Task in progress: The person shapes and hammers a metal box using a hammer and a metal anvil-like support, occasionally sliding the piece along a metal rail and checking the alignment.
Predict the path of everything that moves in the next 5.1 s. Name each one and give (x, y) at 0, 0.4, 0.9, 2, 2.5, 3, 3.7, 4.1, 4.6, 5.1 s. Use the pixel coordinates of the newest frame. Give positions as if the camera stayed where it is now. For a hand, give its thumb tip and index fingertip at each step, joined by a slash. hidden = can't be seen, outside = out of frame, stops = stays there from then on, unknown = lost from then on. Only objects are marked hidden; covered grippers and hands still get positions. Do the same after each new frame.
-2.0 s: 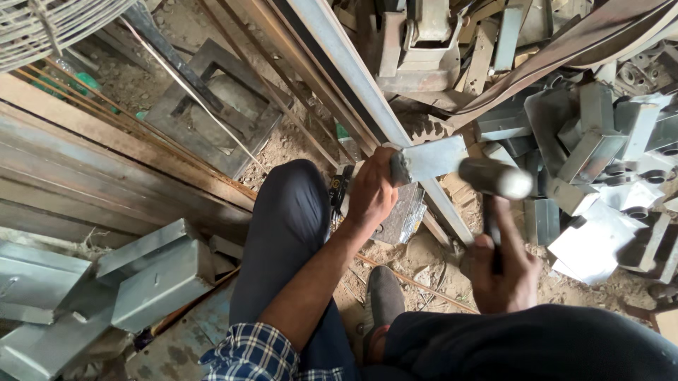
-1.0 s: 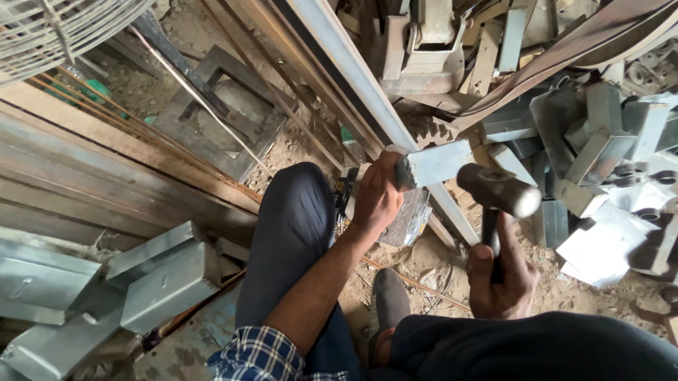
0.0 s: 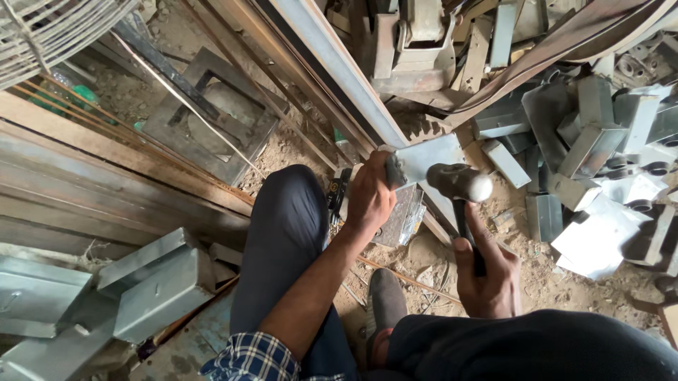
small sledge hammer with black handle: (462, 203) (497, 193) (435, 223) (404, 215) (381, 240) (363, 219) hidden hidden hidden hidden
galvanized metal box: (424, 160) (423, 157) (316, 157) hidden hidden hidden hidden hidden hidden hidden
galvanized metal box: (591, 151) (591, 151) (591, 151) (591, 151) (591, 151) (591, 151) (591, 151) (627, 148) (577, 147) (606, 146)
left hand: (388, 165)/(390, 158) (388, 160)/(387, 146) (314, 171)/(310, 147) (154, 217)/(118, 184) (440, 171)/(436, 143) (420, 179)/(418, 163) (413, 180)/(409, 155) (426, 175)/(430, 151) (418, 187)/(422, 161) (410, 199)/(414, 168)
right hand: (459, 238)/(467, 205) (490, 229)/(510, 194) (423, 251)/(439, 219) (413, 252)/(418, 217) (398, 242)/(415, 210) (444, 244)/(433, 231) (528, 189)/(531, 184) (619, 141)/(652, 161) (572, 137)/(576, 149) (632, 174)/(625, 168)

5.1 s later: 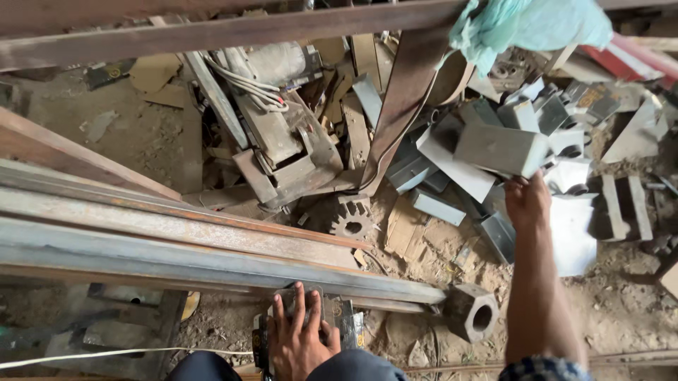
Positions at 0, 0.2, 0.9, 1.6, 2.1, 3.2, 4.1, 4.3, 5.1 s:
small sledge hammer with black handle: hidden hidden outside outside (358, 344) (304, 376) outside (338, 346) (369, 378)
galvanized metal box: (502, 150) (555, 165) (510, 296) outside outside outside outside outside outside
left hand: (322, 326)/(316, 288) (322, 330)/(313, 295) (320, 364)/(303, 322) outside/(242, 333) (309, 372)/(235, 333) outside/(264, 356) outside/(267, 351) outside/(263, 355) outside/(277, 314)
right hand: (537, 169)/(528, 167) (547, 204)/(544, 199) (519, 309)/(502, 305) outside/(350, 344) outside/(378, 347) outside/(331, 376) outside/(347, 368) outside/(372, 349) outside/(397, 368)

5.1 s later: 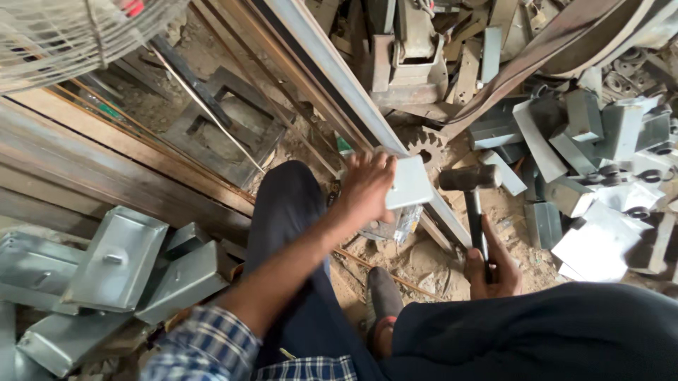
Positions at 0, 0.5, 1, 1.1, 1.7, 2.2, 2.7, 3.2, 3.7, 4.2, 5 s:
small sledge hammer with black handle: (472, 203) (469, 197) (427, 191) (431, 188) (427, 166) (416, 182) (427, 166) (436, 174) (470, 191) (480, 193) (420, 173)
galvanized metal box: (400, 182) (388, 183) (393, 182) (394, 182) (391, 182) (391, 180) (391, 180) (393, 180) (387, 175) (409, 184) (391, 186)
left hand: (381, 221)/(391, 153) (381, 199)/(386, 155) (395, 214)/(386, 207) (395, 213)/(385, 207) (395, 214)/(386, 205) (395, 211)/(383, 200) (393, 213)/(382, 205) (394, 213)/(383, 202) (376, 190)/(361, 176) (394, 224)/(398, 155) (370, 209)/(373, 155)
right hand: (470, 244)/(486, 216) (474, 241)/(484, 207) (452, 228)/(448, 202) (462, 227)/(455, 201) (452, 215)/(444, 183) (450, 221)/(440, 191) (451, 216)/(445, 184) (447, 225)/(443, 190) (477, 234)/(486, 202) (481, 236)/(496, 206) (452, 213)/(441, 189)

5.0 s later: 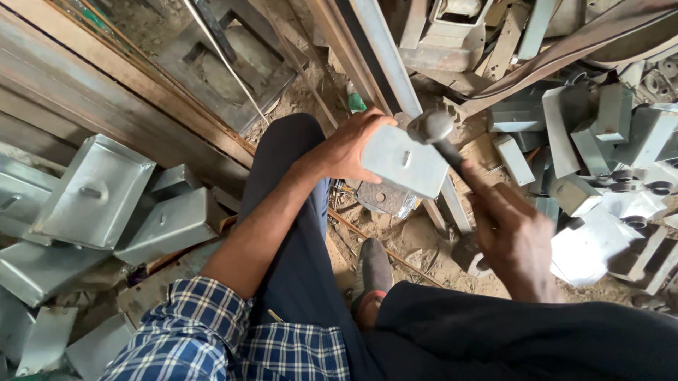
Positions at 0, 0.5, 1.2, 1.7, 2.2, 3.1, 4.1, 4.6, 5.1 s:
small sledge hammer with black handle: (447, 150) (430, 160) (524, 186) (520, 157) (454, 141) (537, 131) (481, 164) (474, 175) (483, 173)
left hand: (379, 182)/(393, 123) (376, 182)/(391, 122) (410, 193)/(394, 147) (413, 167)/(397, 150) (395, 164)/(392, 150) (405, 157)/(392, 151) (402, 165)/(387, 152) (402, 165)/(388, 148) (404, 165)/(393, 149)
right hand: (471, 199)/(466, 171) (465, 200)/(456, 171) (510, 231)/(541, 206) (517, 213)/(536, 182) (467, 188)/(472, 153) (518, 189)/(543, 158) (485, 212)/(498, 182) (469, 220)/(486, 191) (486, 221)/(513, 195)

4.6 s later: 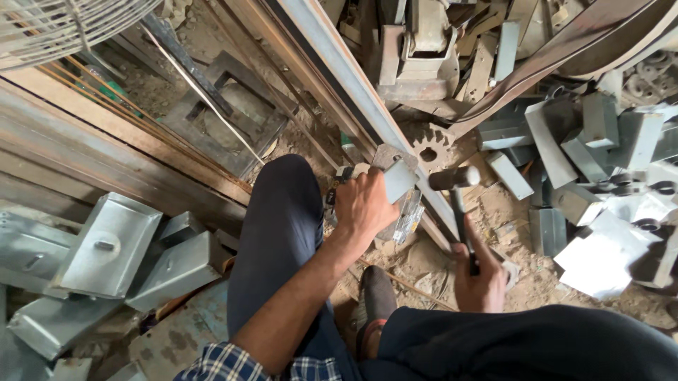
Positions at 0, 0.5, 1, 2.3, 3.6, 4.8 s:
small sledge hammer with black handle: (458, 201) (464, 199) (506, 214) (478, 188) (507, 202) (510, 212)
galvanized metal box: (394, 182) (398, 181) (374, 185) (399, 162) (402, 162) (388, 181)
left hand: (390, 196)/(376, 182) (392, 196)/(380, 182) (358, 169)/(364, 161) (366, 162)/(369, 155) (385, 170)/(375, 149) (386, 171)/(390, 145)
right hand: (459, 245)/(470, 215) (472, 245)/(494, 218) (486, 248)/(482, 233) (475, 212)/(483, 193) (498, 225)/(518, 206) (492, 233)/(510, 229)

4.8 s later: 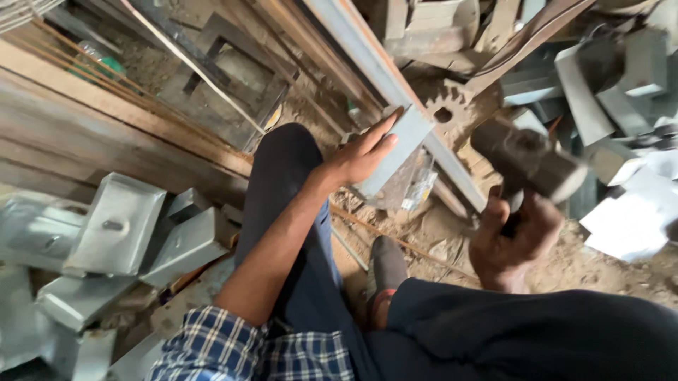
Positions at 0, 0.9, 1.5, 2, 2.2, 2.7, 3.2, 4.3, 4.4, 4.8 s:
small sledge hammer with black handle: (524, 180) (511, 177) (444, 199) (437, 177) (519, 156) (498, 214) (484, 212) (495, 214) (494, 214) (488, 214)
galvanized metal box: (394, 151) (398, 153) (400, 152) (395, 149) (390, 150) (378, 138) (372, 129) (366, 117) (367, 115) (379, 149)
left hand: (391, 140)/(396, 112) (396, 142)/(400, 114) (400, 138)/(403, 108) (395, 134)/(399, 103) (383, 128)/(381, 109) (343, 118)/(362, 132) (339, 116)/(360, 121) (326, 111)/(352, 115) (328, 116)/(356, 121) (373, 199)/(370, 106)
right hand: (503, 204)/(523, 199) (488, 201)/(510, 191) (447, 220)/(455, 200) (452, 206)/(463, 178) (503, 189)/(535, 157) (486, 233)/(504, 215) (478, 233)/(494, 215) (494, 235)/(499, 216) (489, 234)/(498, 216) (486, 235)/(496, 217)

